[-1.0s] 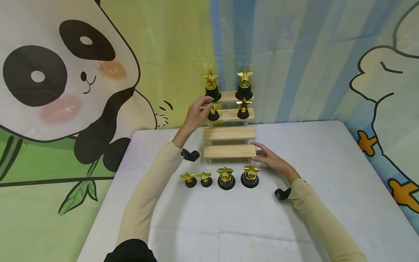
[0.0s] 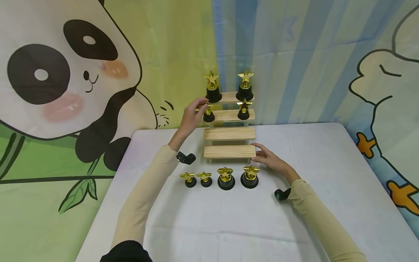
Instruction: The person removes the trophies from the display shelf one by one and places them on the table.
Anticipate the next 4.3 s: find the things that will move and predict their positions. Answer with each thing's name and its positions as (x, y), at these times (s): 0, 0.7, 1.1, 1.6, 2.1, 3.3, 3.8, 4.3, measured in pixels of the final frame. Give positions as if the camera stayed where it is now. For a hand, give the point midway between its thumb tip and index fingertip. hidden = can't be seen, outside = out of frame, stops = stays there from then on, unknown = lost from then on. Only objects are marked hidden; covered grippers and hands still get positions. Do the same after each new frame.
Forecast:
small gold star trophy: (208, 113) (210, 130) (208, 141) (204, 162) (206, 183) (252, 197) stops
left hand: (206, 102) (207, 120) (205, 133) (199, 156) (204, 180) (254, 195) (255, 198) (254, 198)

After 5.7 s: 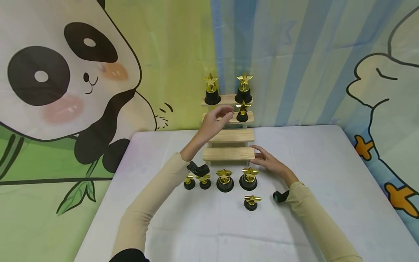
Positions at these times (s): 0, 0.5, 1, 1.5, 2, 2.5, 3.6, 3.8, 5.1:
small gold star trophy: (242, 112) (242, 112) (243, 113) (243, 113) (234, 112) (228, 115) (229, 144) (228, 150) (224, 194)
left hand: (232, 111) (240, 101) (243, 102) (245, 103) (234, 100) (227, 104) (226, 134) (225, 141) (224, 190)

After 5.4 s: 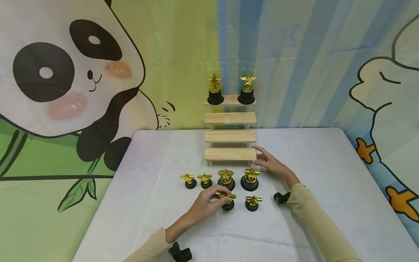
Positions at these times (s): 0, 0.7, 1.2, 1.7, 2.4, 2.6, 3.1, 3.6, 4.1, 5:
left hand: (228, 197) (230, 203) (229, 201) (218, 175) (204, 103) (200, 82) (207, 72) (215, 74) (215, 75) (208, 77)

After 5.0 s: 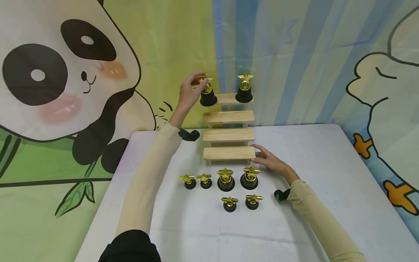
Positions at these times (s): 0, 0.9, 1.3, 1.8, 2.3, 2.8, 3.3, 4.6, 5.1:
large gold star trophy: (208, 91) (214, 115) (216, 134) (204, 150) (200, 170) (199, 187) (200, 197) (201, 205) (201, 205)
left hand: (205, 76) (212, 101) (214, 121) (201, 139) (197, 162) (197, 179) (199, 192) (189, 155) (215, 96)

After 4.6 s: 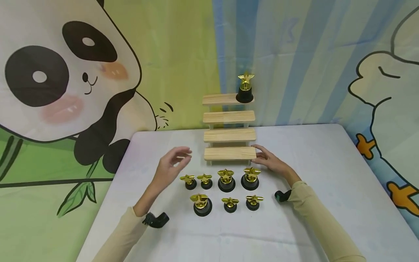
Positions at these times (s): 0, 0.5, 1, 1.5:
left hand: (189, 156) (215, 96) (237, 73) (245, 72)

